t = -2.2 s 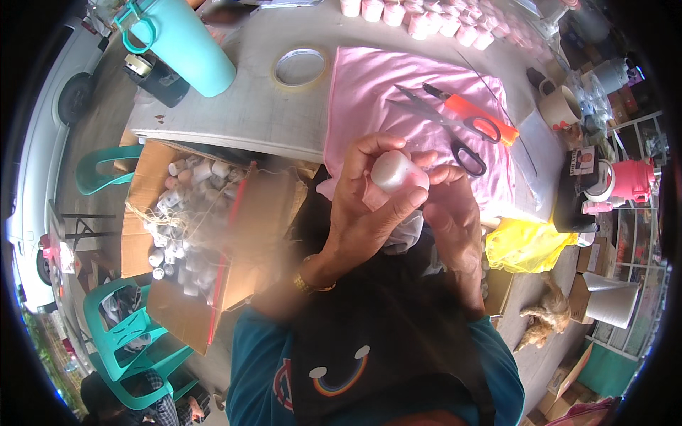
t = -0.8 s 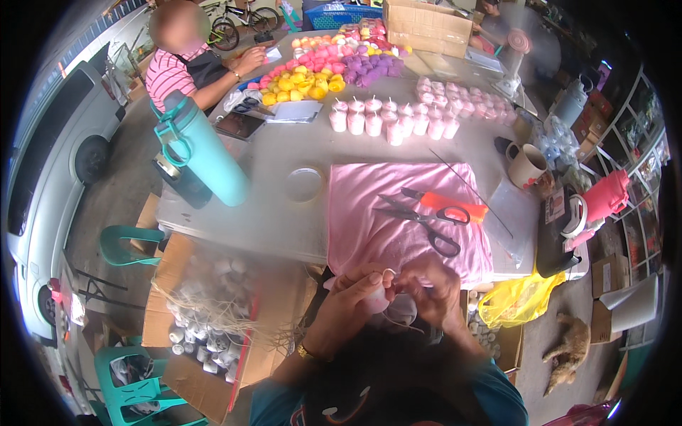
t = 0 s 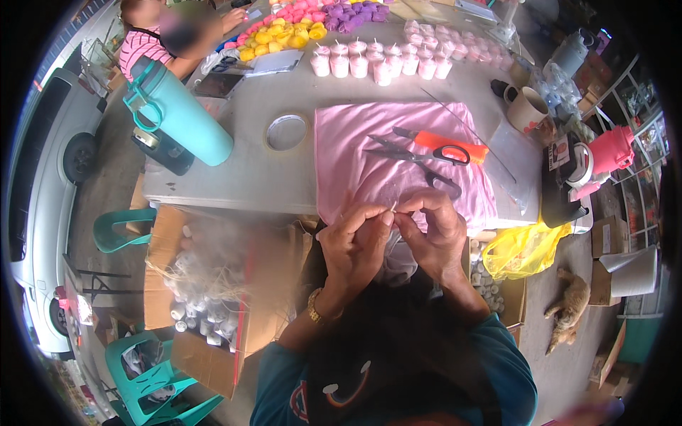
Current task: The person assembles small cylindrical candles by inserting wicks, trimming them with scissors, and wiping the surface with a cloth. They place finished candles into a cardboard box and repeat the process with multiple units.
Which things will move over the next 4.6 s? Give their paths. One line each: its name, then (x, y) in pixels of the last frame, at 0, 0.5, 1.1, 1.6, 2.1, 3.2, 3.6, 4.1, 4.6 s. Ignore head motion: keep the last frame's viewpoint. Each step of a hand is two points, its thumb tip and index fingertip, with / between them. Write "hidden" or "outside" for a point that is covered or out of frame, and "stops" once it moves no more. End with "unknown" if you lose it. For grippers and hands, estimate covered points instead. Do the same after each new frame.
small pink cylindrical candle: hidden hidden (362, 226) (364, 231) hidden hidden hidden (367, 222) (381, 236)
white wick string: (392, 210) (388, 209) (383, 208) hidden hidden (398, 213) (395, 210) (358, 182) hidden
left hand: (386, 215)/(385, 211) (385, 215)/(385, 205) (376, 217)/(372, 206) (380, 216)/(379, 206) (385, 220)/(385, 213) (372, 221)/(379, 214) (364, 219)/(373, 215) (398, 223)/(357, 160) (405, 255)/(395, 213)
right hand: (396, 217)/(403, 205) (402, 207)/(399, 199) (397, 210)/(396, 204) (398, 214)/(394, 207) (398, 216)/(397, 208) (401, 228)/(406, 199) (408, 209)/(411, 200) (380, 237)/(371, 223) (461, 196)/(445, 188)

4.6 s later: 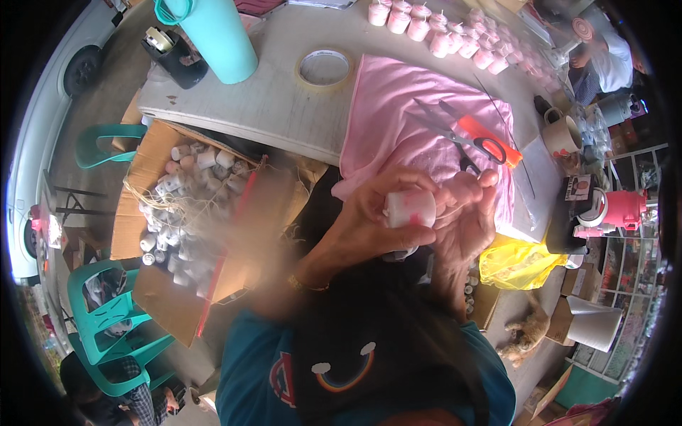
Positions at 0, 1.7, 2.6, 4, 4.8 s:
small pink cylindrical candle: (410, 209) (391, 302) (401, 328) (432, 202) (439, 186)
black-handled scissors: (461, 142) (461, 142) (461, 142) (533, 209) (556, 196)
white wick string: hidden (455, 249) (443, 296) hidden hidden
left hand: (430, 236)/(432, 189) (367, 309)/(419, 305) (388, 340)/(415, 335) (437, 206)/(433, 192) (456, 199)/(448, 171)
right hand: (497, 194)/(489, 181) (476, 249)/(452, 270) (456, 295)/(439, 310) (523, 203)/(517, 187) (549, 186)/(535, 173)

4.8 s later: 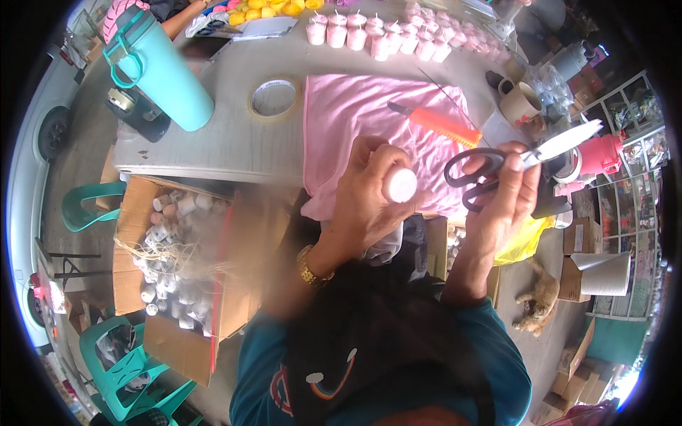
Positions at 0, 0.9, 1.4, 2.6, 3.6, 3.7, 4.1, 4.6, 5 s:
small pink cylindrical candle: (400, 184) (343, 190) (334, 197) (321, 181) (489, 176) (510, 170) (532, 246) (482, 122) (410, 53)
black-handled scissors: (515, 163) (404, 231) (397, 227) (431, 147) (401, 122) stops
white wick string: hidden hidden (368, 138) (362, 129) (336, 140) (333, 141) (324, 146) (292, 150) (287, 160)
left hand: (420, 192)/(405, 168) (342, 167)/(366, 148) (329, 177)/(376, 150) (317, 168)/(338, 129) (357, 193)/(365, 151) (342, 194)/(353, 159) (299, 191)/(307, 169) (275, 209)/(277, 185) (249, 240)/(247, 220)
right hand: (507, 155)/(491, 147) (403, 272)/(385, 227) (406, 267)/(388, 230) (434, 188)/(438, 150) (480, 178)/(499, 175) (503, 170)/(520, 171) (531, 241)/(539, 238) (485, 119)/(498, 114) (410, 45)/(419, 38)

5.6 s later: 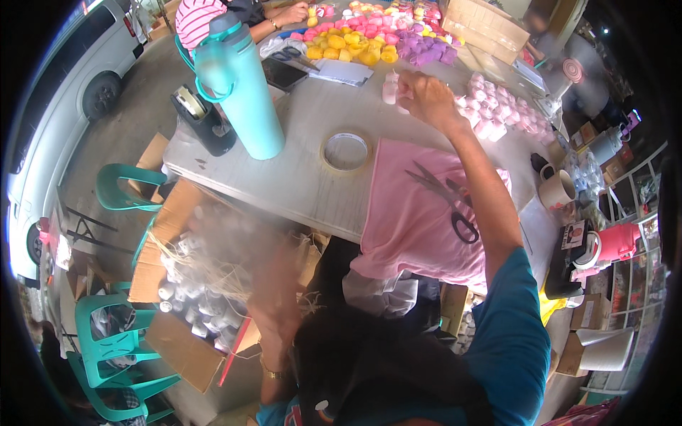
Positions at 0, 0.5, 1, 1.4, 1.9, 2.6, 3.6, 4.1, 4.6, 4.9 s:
white wick string: (343, 232) (336, 247) (366, 233) (383, 225) hidden hidden hidden hidden hidden hidden
grey wiping cloth: (380, 293) (380, 293) (380, 293) (380, 293) (380, 293) (380, 293) (384, 287) (386, 309) (413, 309) (383, 309)
bundle of wick strings: (208, 272) (208, 272) (234, 281) (200, 334) (179, 328) stops
left hand: (289, 271)/(291, 256) (329, 281)/(338, 255) (266, 239)/(263, 209) (188, 318)/(191, 287) (219, 270)/(222, 262) (235, 277)/(233, 275) (327, 261)/(339, 233) (313, 282)/(338, 259) (321, 265)/(346, 253) (332, 269)/(324, 244)
right hand: (403, 99)/(402, 86) (388, 161)/(371, 149) (390, 214)/(383, 212) (403, 216)/(396, 211) (407, 217)/(401, 214) (407, 219)/(399, 220) (373, 303)/(367, 279) (383, 307)/(399, 282) (405, 295)/(429, 279) (379, 306)/(398, 285)

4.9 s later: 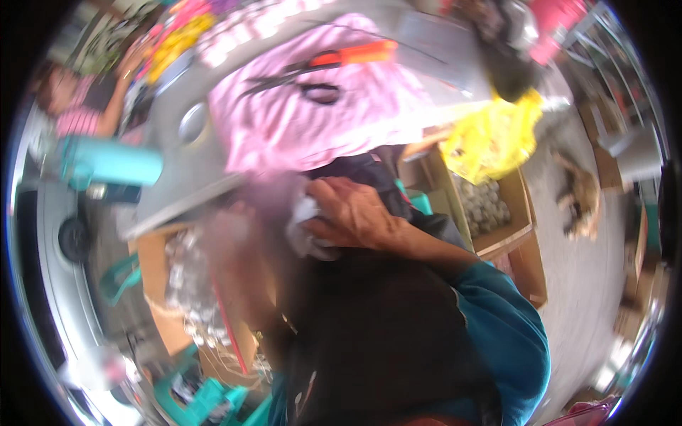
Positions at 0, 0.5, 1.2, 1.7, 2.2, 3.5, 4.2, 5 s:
small pink cylindrical candle: hidden (276, 220) (275, 211) (239, 211) (275, 203) (276, 226) (264, 215) (266, 218)
white wick string: hidden (330, 199) (309, 180) (283, 182) (291, 277) (269, 244) (284, 186) (268, 185)
left hand: (241, 222)/(227, 205) (304, 211)/(275, 189) (306, 188)/(293, 181) (254, 187)/(250, 192) (306, 201)/(280, 157) (275, 199)/(283, 186) (288, 193)/(281, 187) (282, 197)/(278, 189)
right hand: (310, 225)/(312, 194) (316, 182)/(313, 179) (318, 188)/(304, 172) (323, 160)/(308, 150) (304, 201)/(280, 192) (316, 207)/(294, 198) (292, 189)/(285, 176) (291, 184)/(266, 181)

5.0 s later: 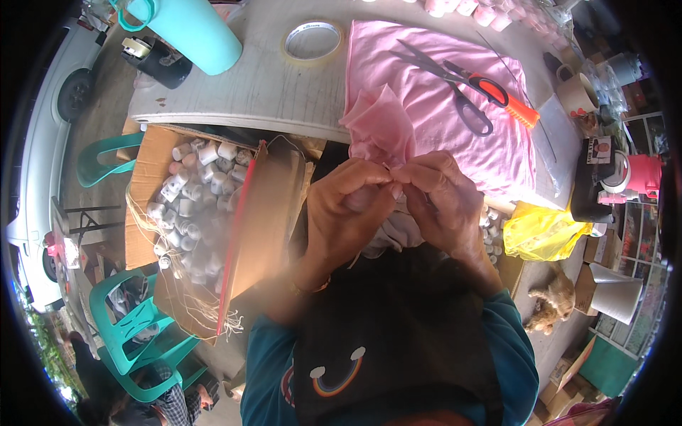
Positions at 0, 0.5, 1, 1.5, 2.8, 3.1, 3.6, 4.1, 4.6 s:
small pink cylindrical candle: (360, 198) (359, 203) (357, 208) (371, 221) (362, 220) (368, 215) (344, 205) (363, 200) (385, 188)
white wick string: (387, 168) (392, 172) (396, 177) (408, 184) (411, 199) (418, 192) (407, 184) (408, 195) (422, 192)
left hand: (391, 188)/(393, 179) (387, 183)/(390, 176) (387, 194)/(389, 182) (394, 204)/(407, 189) (371, 194)/(382, 191) (382, 196)/(387, 196) (377, 200)/(374, 197) (395, 197)/(390, 192) (395, 212)/(375, 121)
right hand: (407, 181)/(401, 169) (405, 177)/(405, 166) (404, 188)/(406, 175) (412, 190)/(420, 180) (420, 202)/(425, 185) (438, 186)/(442, 179) (477, 175)/(478, 162) (415, 194)/(420, 187) (426, 198)/(432, 189)

